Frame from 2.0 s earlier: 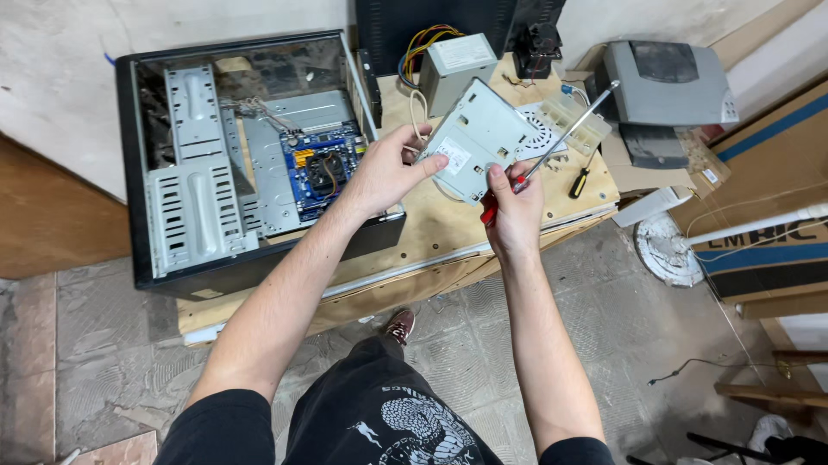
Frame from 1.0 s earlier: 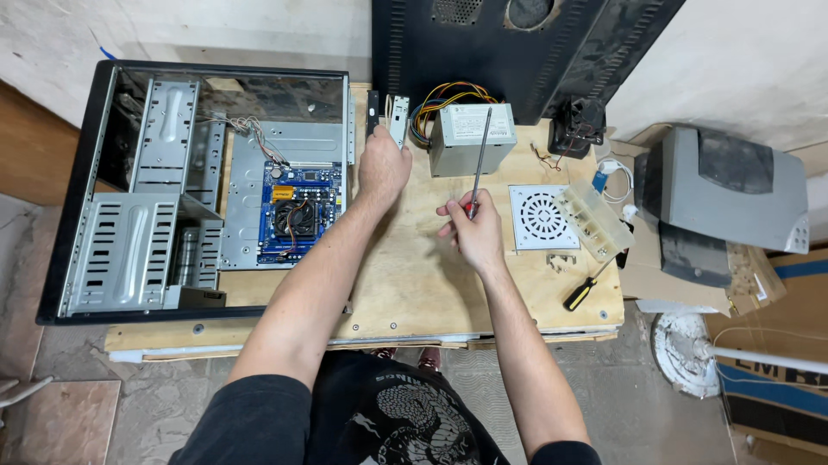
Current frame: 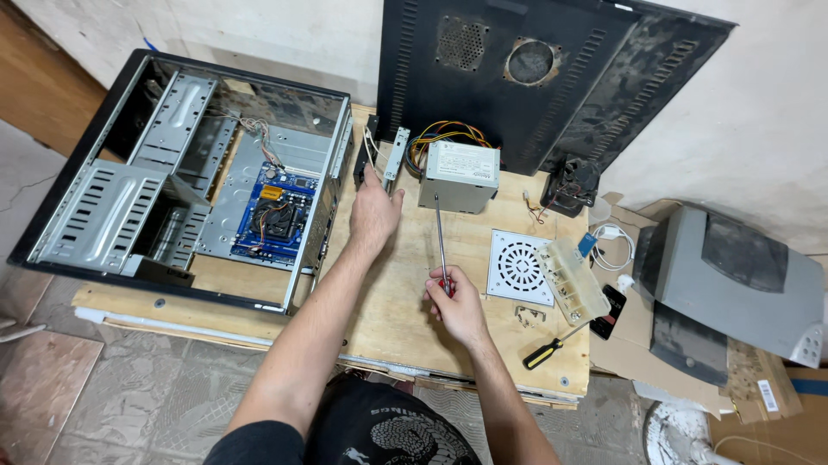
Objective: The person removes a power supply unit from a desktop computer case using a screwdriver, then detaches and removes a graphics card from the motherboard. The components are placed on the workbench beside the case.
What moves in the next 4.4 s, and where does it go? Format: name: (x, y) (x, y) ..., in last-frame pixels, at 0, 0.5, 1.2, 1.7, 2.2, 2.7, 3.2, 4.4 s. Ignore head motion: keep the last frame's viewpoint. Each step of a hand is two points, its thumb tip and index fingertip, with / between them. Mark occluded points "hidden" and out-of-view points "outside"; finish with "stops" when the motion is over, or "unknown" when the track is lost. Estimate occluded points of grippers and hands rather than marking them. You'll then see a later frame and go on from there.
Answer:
red-handled screwdriver: (442, 261) (421, 299) (490, 286) (310, 330) (169, 340) (198, 221) (191, 144) (101, 214)
left hand: (402, 194)/(366, 169) (419, 264)/(417, 254) (298, 293)/(309, 288) (169, 322)/(185, 316) (88, 335)/(110, 330) (40, 293)/(62, 288) (22, 218)/(31, 213) (99, 248)/(120, 237)
right hand: (431, 284)/(432, 278) (420, 312)/(421, 272) (535, 320)/(470, 273) (370, 323)/(294, 276) (233, 331)/(94, 283) (242, 220)/(151, 230) (193, 175)/(188, 126) (68, 197)/(91, 230)

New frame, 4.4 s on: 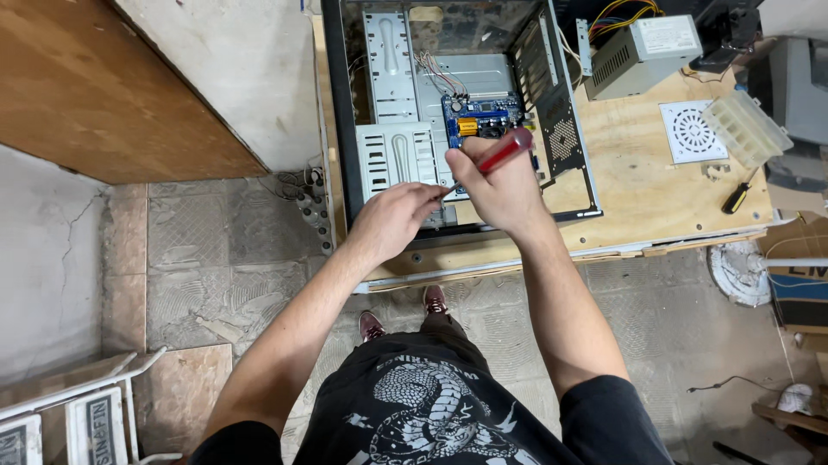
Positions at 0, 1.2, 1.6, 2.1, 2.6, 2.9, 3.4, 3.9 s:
red-handled screwdriver: (492, 159) (467, 178) (460, 210) (455, 210) (464, 181) (471, 182) (467, 170) (462, 174)
left hand: (438, 205)/(443, 191) (438, 217)/(442, 210) (434, 215)/(440, 210) (437, 216)/(439, 216) (440, 215)/(441, 212) (439, 214)/(441, 209) stops
right hand: (449, 152)/(468, 181) (456, 144)/(448, 129) (454, 122)/(452, 163) (443, 140)/(436, 163) (474, 141)/(454, 134) (455, 164)/(461, 139) (449, 172)/(458, 135) (445, 176)/(459, 137)

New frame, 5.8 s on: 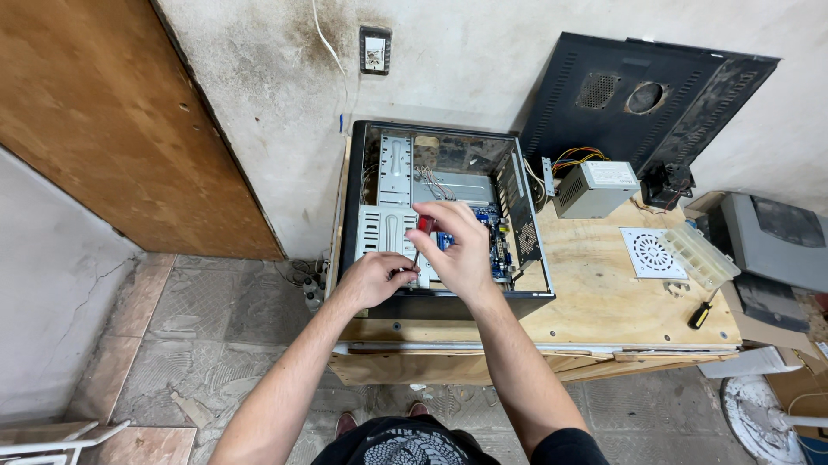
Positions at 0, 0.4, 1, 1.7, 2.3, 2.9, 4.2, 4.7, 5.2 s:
right hand: (407, 231)/(415, 206) (419, 227)/(410, 210) (421, 231)/(424, 203) (436, 207)/(423, 211) (440, 211)/(420, 226) (427, 210)/(422, 220) (408, 226)/(422, 208) (425, 213)/(427, 207) (457, 204)/(418, 212)

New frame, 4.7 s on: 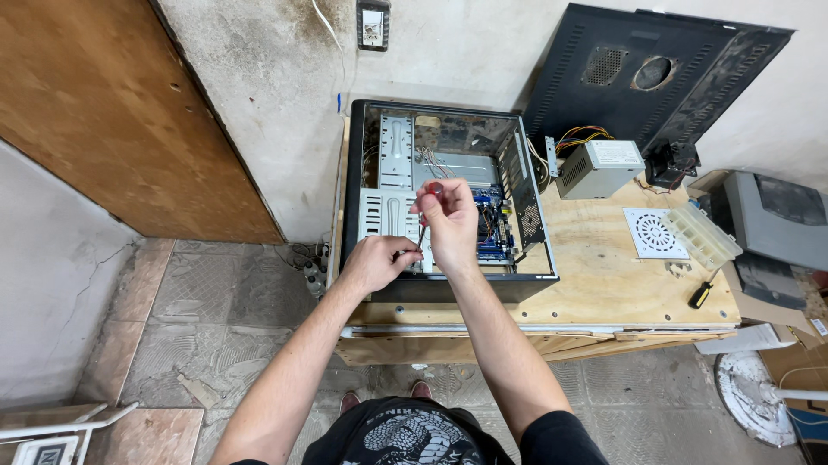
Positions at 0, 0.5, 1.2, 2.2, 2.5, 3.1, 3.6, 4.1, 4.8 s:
red-handled screwdriver: (427, 209) (431, 212) (413, 210) (477, 199) (486, 187) (463, 236) stops
left hand: (417, 256)/(416, 254) (420, 256)/(416, 255) (422, 259)/(414, 255) (416, 254)/(418, 247) (412, 246)/(417, 242) (409, 251)/(411, 248) (405, 239)/(410, 239) (386, 258)/(389, 261) (383, 260)/(392, 251)
right hand: (428, 194)/(429, 188) (460, 184)/(420, 192) (421, 200)/(418, 197) (477, 189)/(466, 187) (475, 193)/(465, 189) (460, 244)/(467, 241) stops

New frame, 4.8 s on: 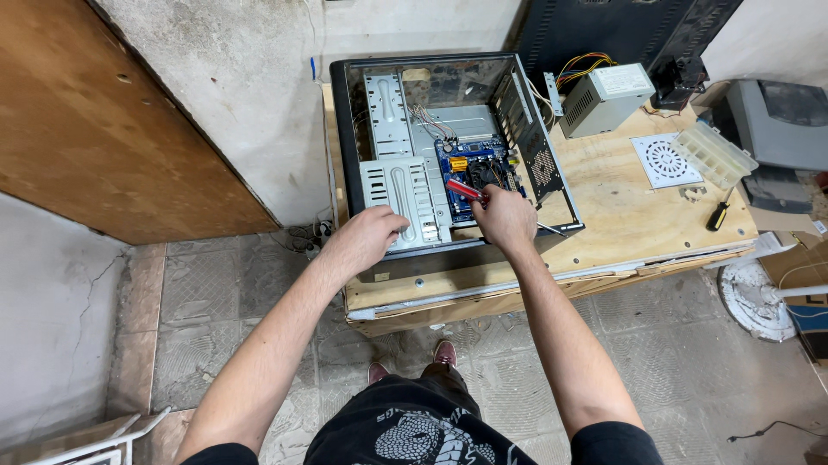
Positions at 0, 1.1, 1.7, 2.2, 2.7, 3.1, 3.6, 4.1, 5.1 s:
red-handled screwdriver: (476, 196) (438, 211) (447, 205) (456, 206) (452, 205) (466, 208) (571, 271) (674, 282) (681, 179)
silver optical drive with yellow label: hidden (346, 253) (330, 255) (318, 265) (282, 291) (352, 325) (572, 336) (709, 319) (707, 161)
left hand: (397, 238)/(405, 227) (383, 274)/(347, 225) (337, 260)/(326, 240) (296, 244)/(300, 246) (236, 271)/(246, 271) (302, 274)/(313, 275) (500, 269)/(510, 275) (631, 253)/(634, 257) (715, 204)/(658, 179)
right hand: (476, 204)/(482, 201) (434, 217)/(447, 217) (438, 214)/(457, 219) (443, 214)/(465, 222) (446, 214)/(467, 221) (462, 215)/(467, 198) (559, 284)/(560, 276) (654, 324)/(659, 287) (656, 183)/(671, 188)

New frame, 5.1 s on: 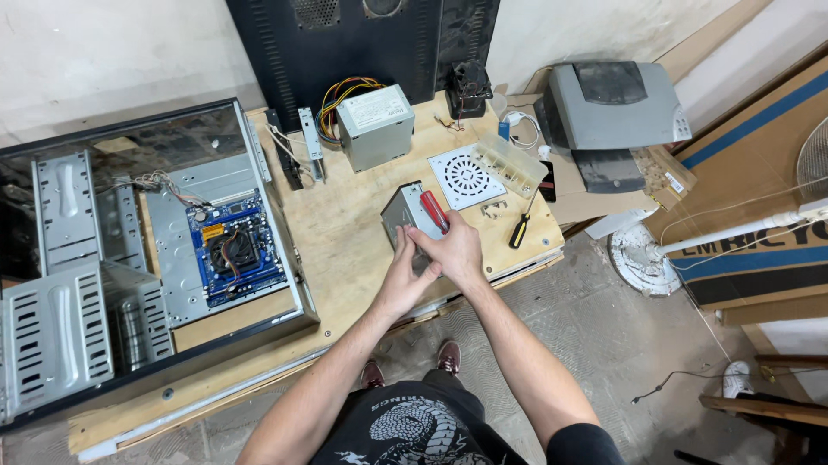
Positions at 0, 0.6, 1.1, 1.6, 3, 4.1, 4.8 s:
red-handled screwdriver: (440, 220) (469, 170) (498, 167) (501, 165) (447, 261) (427, 254) (410, 219)
silver optical drive with yellow label: (411, 222) (458, 148) (448, 96) (436, 84) (417, 129) stops
left hand: (447, 260)/(412, 227) (466, 182)/(433, 147) (457, 134)/(429, 105) (451, 120)/(424, 91) (268, 290)/(263, 285) (248, 286)/(249, 301) (253, 293)/(250, 299)
right hand: (410, 232)/(438, 228) (461, 166)/(456, 172) (493, 167)/(483, 172) (495, 164)/(485, 171) (480, 190)/(398, 217) (486, 223)/(418, 249) (476, 236)/(411, 196)

